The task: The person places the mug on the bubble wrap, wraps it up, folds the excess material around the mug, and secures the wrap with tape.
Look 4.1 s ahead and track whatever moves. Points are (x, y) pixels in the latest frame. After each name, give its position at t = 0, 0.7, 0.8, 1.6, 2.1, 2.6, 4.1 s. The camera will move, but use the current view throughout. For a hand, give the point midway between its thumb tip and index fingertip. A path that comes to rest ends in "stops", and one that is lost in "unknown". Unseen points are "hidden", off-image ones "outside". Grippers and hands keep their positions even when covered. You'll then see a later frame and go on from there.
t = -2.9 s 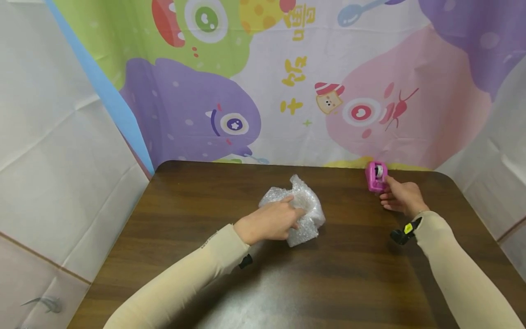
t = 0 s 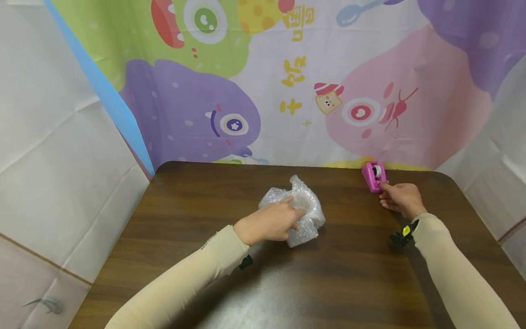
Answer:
strip of clear tape: hidden hidden hidden hidden (355, 200) (331, 197) (302, 220)
right hand: (372, 187) (372, 187) (373, 190) (367, 191) (347, 197) (327, 198) (302, 226)

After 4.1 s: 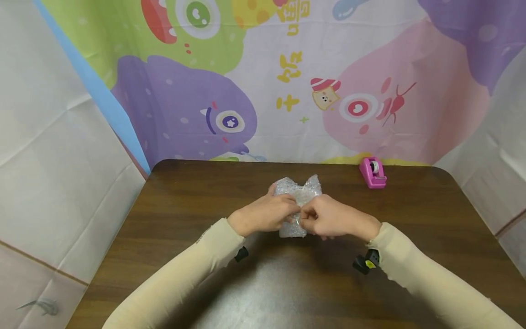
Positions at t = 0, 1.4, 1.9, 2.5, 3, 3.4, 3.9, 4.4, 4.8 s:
right hand: (299, 224) (302, 222) (304, 223) (310, 215) (311, 210) stops

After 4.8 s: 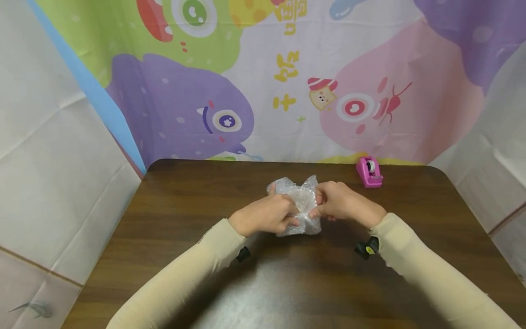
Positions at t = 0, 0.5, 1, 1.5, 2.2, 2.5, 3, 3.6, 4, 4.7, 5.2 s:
mug wrapped in bubble wrap: (298, 204) (299, 204) (300, 205) (302, 207) (301, 210) (301, 208) (300, 206) (301, 207) (301, 209) (296, 218) (292, 216)
left hand: (289, 222) (288, 221) (288, 221) (294, 217) (297, 218) (302, 220) (300, 221) (298, 224) (295, 225) (283, 221) (273, 211)
right hand: (310, 209) (310, 208) (312, 196) (312, 202) (311, 210) (306, 216) (302, 218) (301, 221) (299, 223) (295, 214) (305, 204)

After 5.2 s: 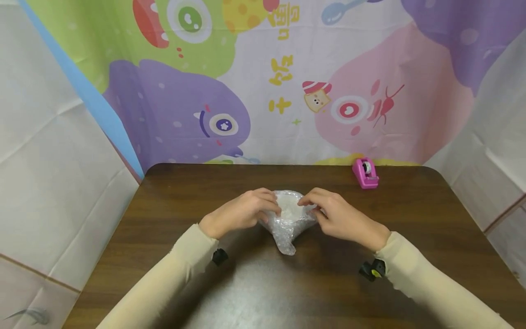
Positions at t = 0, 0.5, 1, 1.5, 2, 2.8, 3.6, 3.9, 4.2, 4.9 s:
left hand: (270, 213) (265, 210) (269, 209) (279, 219) (283, 218) (288, 222) stops
right hand: (301, 205) (301, 209) (296, 214) (293, 217) (291, 217) (292, 214) (295, 214) (306, 208) (316, 201) (336, 189)

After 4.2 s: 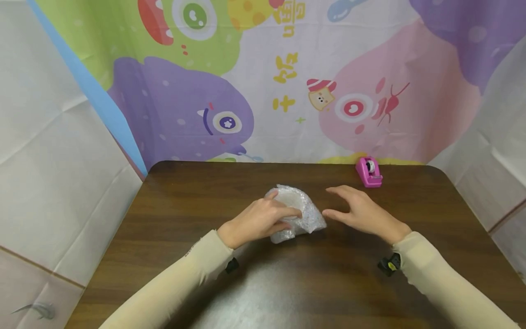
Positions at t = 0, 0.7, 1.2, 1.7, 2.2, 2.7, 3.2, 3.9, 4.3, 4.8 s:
right hand: (320, 200) (340, 188) (352, 184) (358, 182) (362, 175) stops

